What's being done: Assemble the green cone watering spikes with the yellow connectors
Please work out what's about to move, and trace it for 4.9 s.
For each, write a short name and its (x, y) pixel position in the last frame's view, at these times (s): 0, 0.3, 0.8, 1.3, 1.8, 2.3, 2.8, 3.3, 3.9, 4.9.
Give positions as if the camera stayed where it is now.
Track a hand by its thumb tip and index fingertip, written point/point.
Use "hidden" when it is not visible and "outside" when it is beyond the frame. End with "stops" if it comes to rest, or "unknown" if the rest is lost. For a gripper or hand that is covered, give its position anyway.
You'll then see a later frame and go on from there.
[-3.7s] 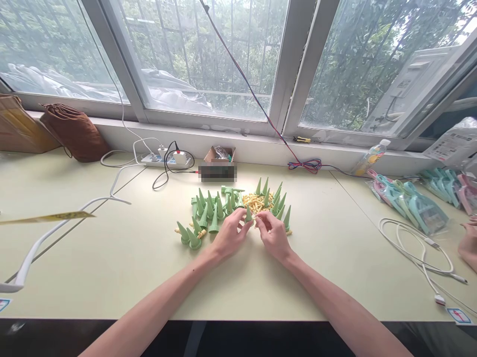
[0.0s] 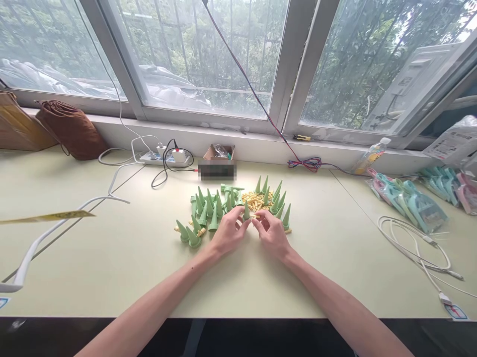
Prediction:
right hand: (253, 220)/(253, 218) (253, 220)/(254, 219) (255, 219)/(255, 223) (255, 218)/(256, 225) (256, 217)/(258, 227) stops

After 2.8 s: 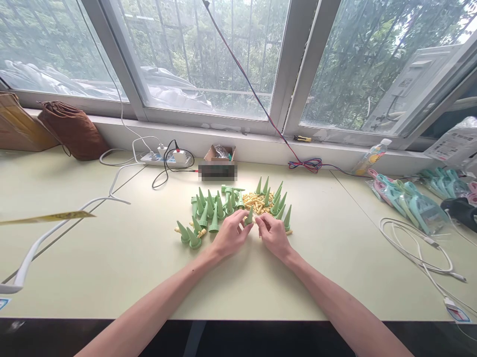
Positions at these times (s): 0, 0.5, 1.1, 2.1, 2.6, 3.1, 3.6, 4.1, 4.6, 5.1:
right hand: (257, 218)/(258, 229) (257, 219)/(259, 229) (257, 219)/(260, 229) (257, 218)/(259, 229) (257, 218)/(260, 229) (256, 219)/(257, 217) (256, 220)/(253, 215) (256, 219)/(253, 218) (258, 217)/(259, 229) (258, 215)/(261, 231)

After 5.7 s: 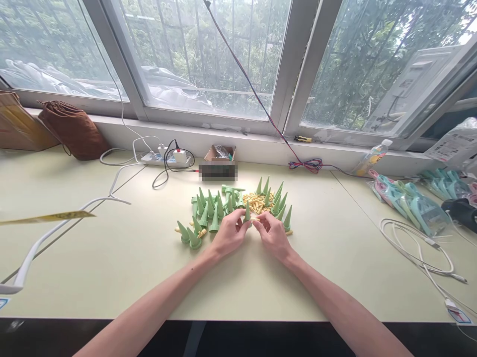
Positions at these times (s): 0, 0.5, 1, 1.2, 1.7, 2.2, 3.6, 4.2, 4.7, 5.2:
right hand: (254, 221)/(256, 224) (261, 216)/(266, 231) (260, 215)/(259, 224) (255, 219)/(254, 219) (253, 223)/(251, 224) (253, 223)/(252, 227) (255, 220)/(257, 231) (252, 227)/(251, 222) (253, 224)/(255, 226) (258, 219)/(266, 232)

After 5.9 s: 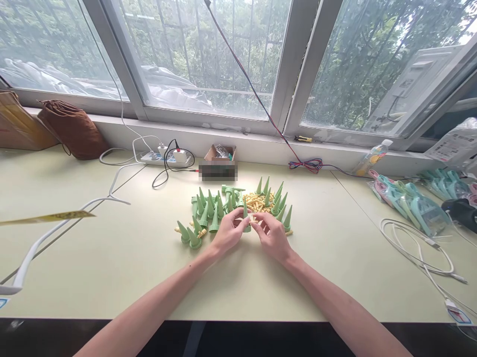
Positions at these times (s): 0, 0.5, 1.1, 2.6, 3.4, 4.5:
right hand: (254, 223)/(251, 219) (255, 222)/(252, 224) (257, 220)/(262, 233) (258, 219)/(261, 231) (254, 224)/(250, 217) (254, 223)/(251, 218)

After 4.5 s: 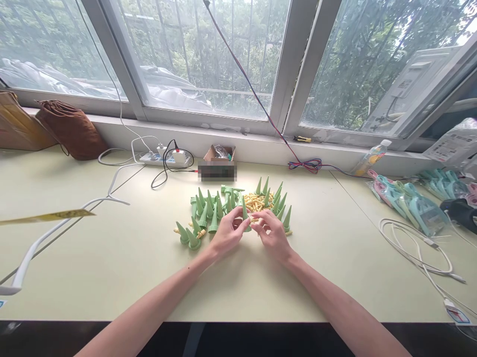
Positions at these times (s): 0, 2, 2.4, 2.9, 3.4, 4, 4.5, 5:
green cone watering spike: (245, 215) (253, 222) (253, 226) (247, 218) stops
left hand: (253, 218)/(251, 216) (257, 230)/(255, 228) (256, 231)/(258, 228) (255, 220)/(255, 215) (253, 220)/(253, 217) (256, 226)/(254, 224) stops
right hand: (253, 224)/(250, 218) (258, 218)/(261, 231) (257, 218)/(262, 232) (257, 219)/(255, 224) (256, 220)/(254, 226) (256, 220)/(264, 232) stops

